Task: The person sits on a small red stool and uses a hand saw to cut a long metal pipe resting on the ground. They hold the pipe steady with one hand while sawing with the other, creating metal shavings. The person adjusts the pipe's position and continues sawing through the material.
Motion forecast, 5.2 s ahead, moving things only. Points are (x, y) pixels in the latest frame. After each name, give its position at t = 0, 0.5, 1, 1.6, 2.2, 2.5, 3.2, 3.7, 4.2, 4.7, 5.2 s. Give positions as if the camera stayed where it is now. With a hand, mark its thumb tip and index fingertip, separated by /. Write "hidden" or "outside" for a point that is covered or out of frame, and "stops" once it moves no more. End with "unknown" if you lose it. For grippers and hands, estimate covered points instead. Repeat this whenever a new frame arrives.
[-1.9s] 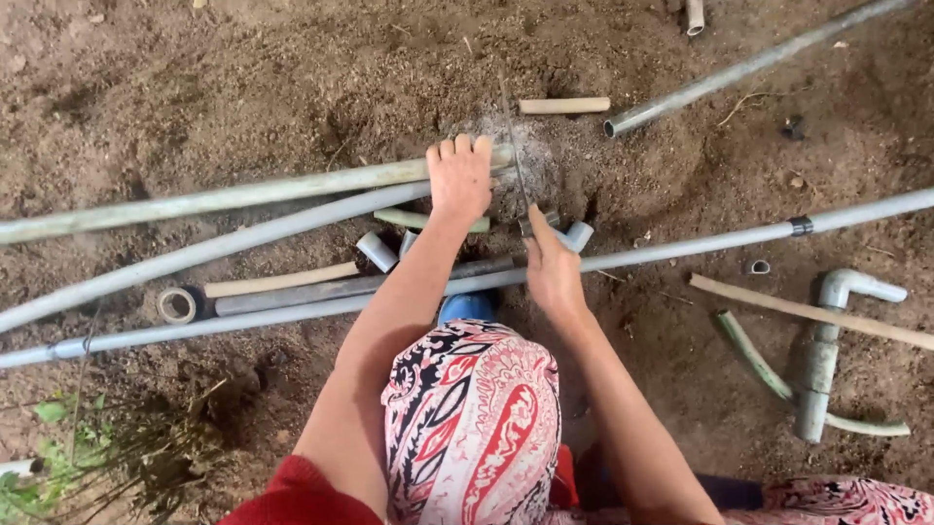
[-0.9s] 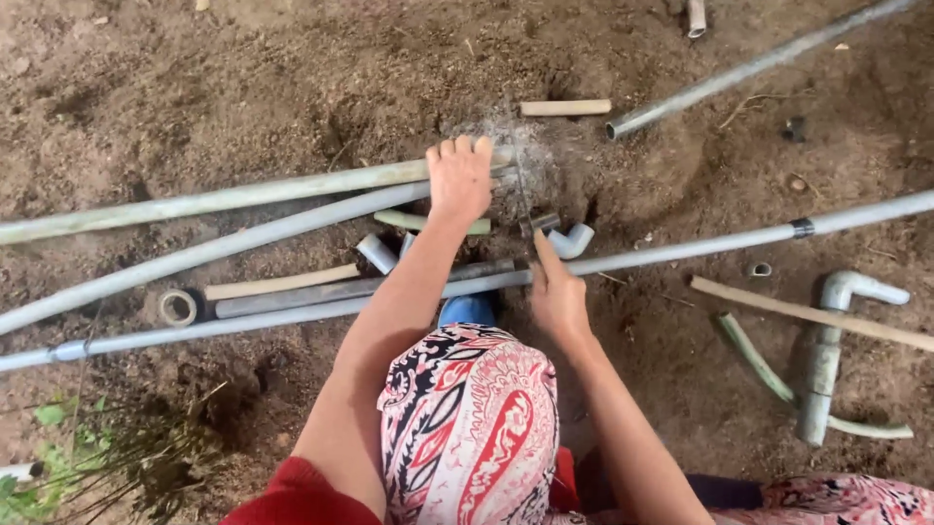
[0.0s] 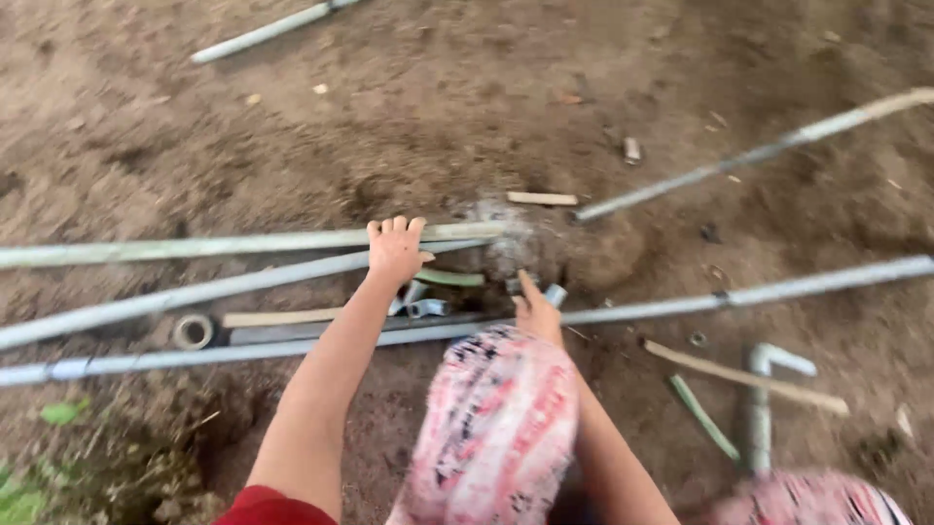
thin hand saw blade: (515, 258) (583, 232) (582, 236) (579, 220) (573, 232) (572, 229) (579, 226) (581, 220) (584, 233) (587, 231) (610, 235)
long greenish stained pipe: (248, 244) (344, 198) (311, 231) (366, 233) (374, 226) (368, 232) (368, 229) (361, 233) (362, 224) (363, 214) (369, 211)
long curved gray pipe: (241, 284) (241, 284) (310, 237) (361, 228) (409, 188) stops
left hand: (427, 255)/(416, 222) (419, 239)/(418, 197) (411, 247)/(417, 217) (401, 240)/(410, 211) (551, 237)/(540, 205) (539, 244)/(539, 209) (561, 226)/(548, 211) (558, 209)/(545, 213) stops
right hand: (516, 299)/(522, 272) (579, 298)/(592, 273) (584, 286)/(595, 260) (585, 290)/(595, 262) (578, 304)/(585, 275) (580, 305)/(585, 279) (586, 306)/(593, 279) (590, 300)/(595, 272) (593, 310)/(595, 282) (593, 309)/(595, 281) (614, 320)/(622, 287)

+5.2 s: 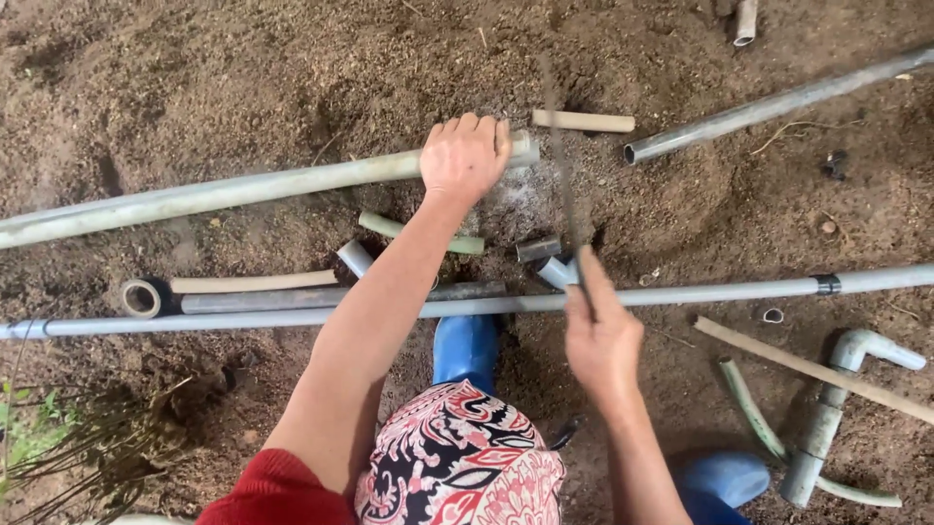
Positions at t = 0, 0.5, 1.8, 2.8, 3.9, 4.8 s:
thin hand saw blade: (563, 175) (543, 189) (536, 187) (534, 165) (527, 140) (530, 166)
right hand: (575, 291)/(584, 246) (560, 293)/(565, 252) (549, 289)/(556, 251) (547, 272)/(551, 235) (541, 242)/(545, 203) (538, 263)/(542, 224)

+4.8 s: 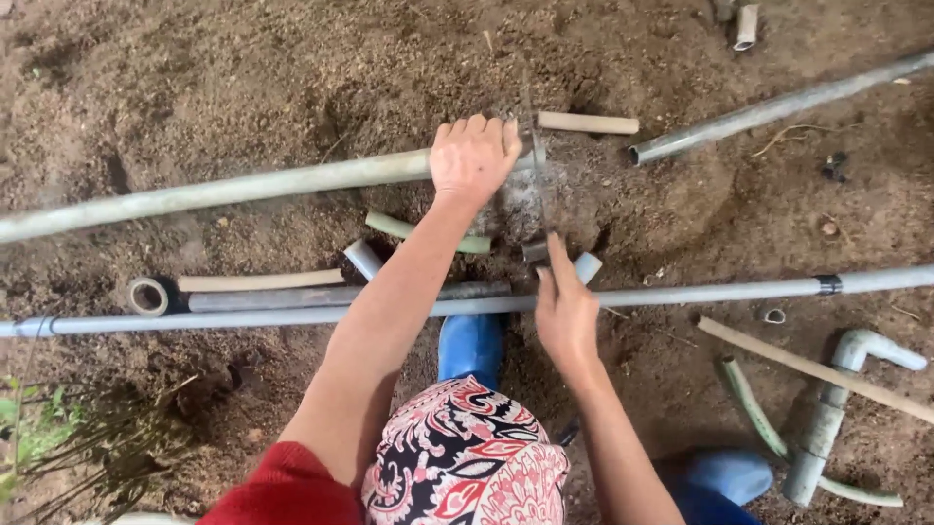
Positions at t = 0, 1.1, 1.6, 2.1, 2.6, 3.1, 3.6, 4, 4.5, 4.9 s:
thin hand saw blade: (539, 169) (534, 151) (535, 172) (531, 142) (531, 145) (530, 149) (529, 170) (533, 172) (529, 157) (529, 156)
right hand: (546, 264)/(550, 226) (540, 252)/(544, 212) (543, 261)/(548, 222) (541, 238)/(547, 199) (538, 232)/(544, 195) (538, 249)/(545, 210) (535, 263)/(540, 224) (541, 274)/(548, 234) (534, 260)/(543, 222) (532, 250)/(539, 210)

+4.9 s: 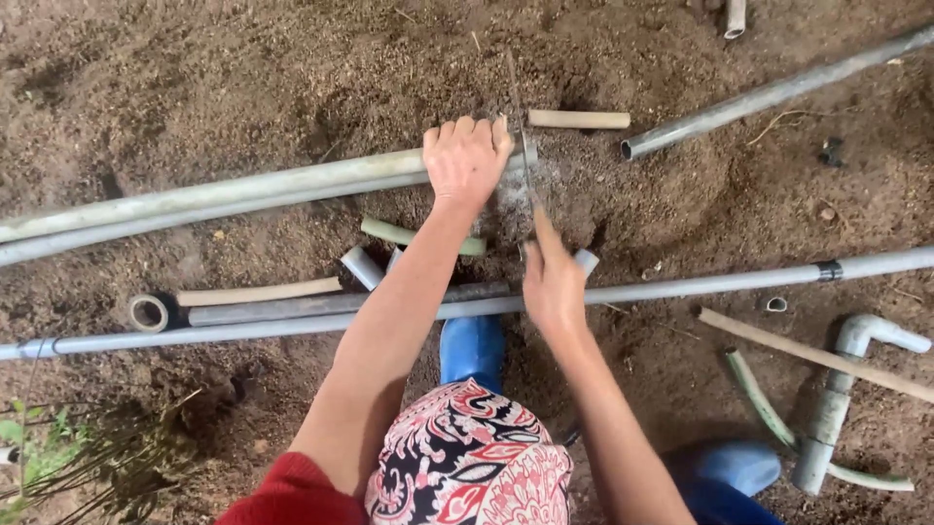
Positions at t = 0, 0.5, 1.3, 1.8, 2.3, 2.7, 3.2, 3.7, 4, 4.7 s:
thin hand saw blade: (524, 149) (528, 165) (529, 150) (523, 136) (525, 154) (525, 172) (527, 172) (526, 142) (531, 160) (527, 169)
long greenish stained pipe: (248, 187) (250, 186) (248, 177) (244, 176) (242, 178) (245, 177) (233, 178) (235, 183) (237, 177) (230, 180)
left hand: (501, 117)/(484, 134) (500, 116)/(483, 131) (501, 105)/(479, 126) (499, 113)/(482, 128) (500, 115)/(484, 128) (505, 154)/(486, 139) (500, 169)/(483, 145) stops
right hand: (532, 243)/(537, 203) (536, 256)/(540, 218) (534, 259)/(543, 218) (533, 242)/(537, 201) (531, 256)/(539, 218) (536, 271)/(542, 233) (536, 265)/(542, 227) (538, 241)/(542, 202) (538, 251)/(544, 212) (537, 265)/(541, 226)

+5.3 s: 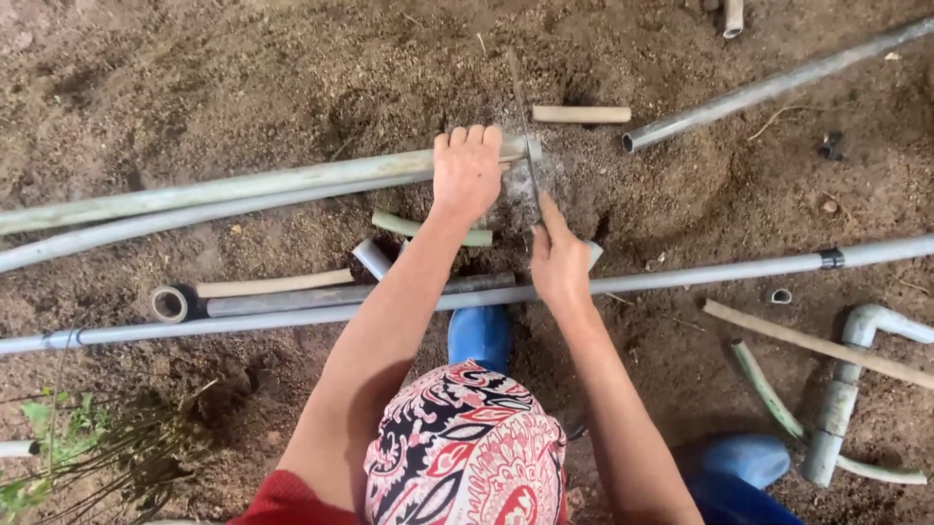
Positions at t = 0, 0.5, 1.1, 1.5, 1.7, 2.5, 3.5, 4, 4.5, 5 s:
thin hand saw blade: (528, 146) (525, 142) (529, 151) (529, 154) (528, 151) (531, 165) (533, 138) (531, 156) stops
left hand: (500, 163)/(487, 149) (501, 162)/(488, 144) (503, 162)/(485, 144) (503, 161)/(487, 144) (504, 159)/(488, 146) (504, 163)/(488, 143) (498, 154)/(491, 146) (510, 157)/(495, 130) (513, 164)/(499, 141) (497, 158)/(494, 152)
right hand: (537, 236)/(542, 199) (538, 237)/(544, 199) (539, 248)/(544, 209) (540, 247)/(545, 209) (541, 247)/(547, 208) (539, 255)/(545, 218) (536, 227)/(542, 190) (544, 248)/(548, 208) stops

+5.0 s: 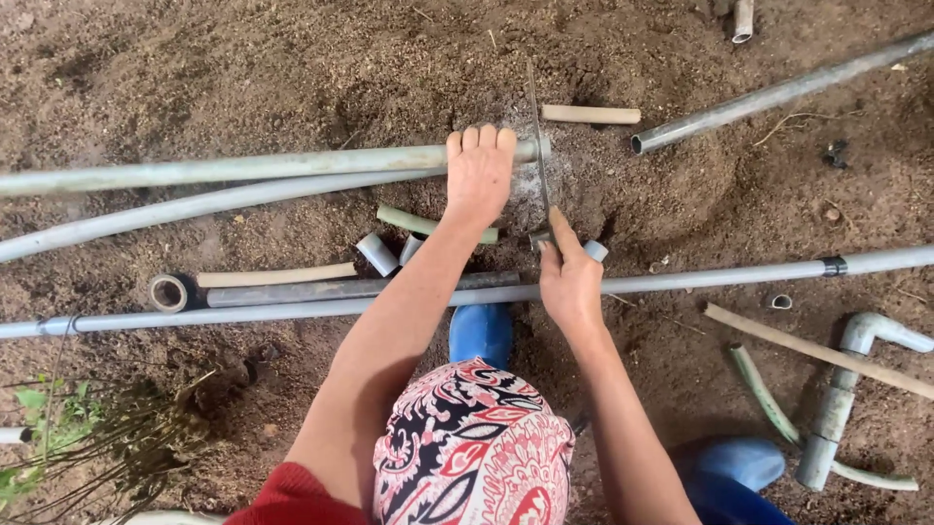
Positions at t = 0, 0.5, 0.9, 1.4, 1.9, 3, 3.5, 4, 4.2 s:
thin hand saw blade: (540, 155) (540, 146) (539, 143) (544, 153) (543, 137) (546, 173) (546, 169) (545, 151) (544, 147)
right hand: (544, 247)/(549, 209) (549, 243)/(554, 206) (549, 236)/(555, 199) (550, 246)/(558, 208) (551, 226)/(558, 187) (548, 259)/(555, 220) (551, 256)/(557, 217) (557, 246)/(561, 209) (553, 244)/(558, 205)

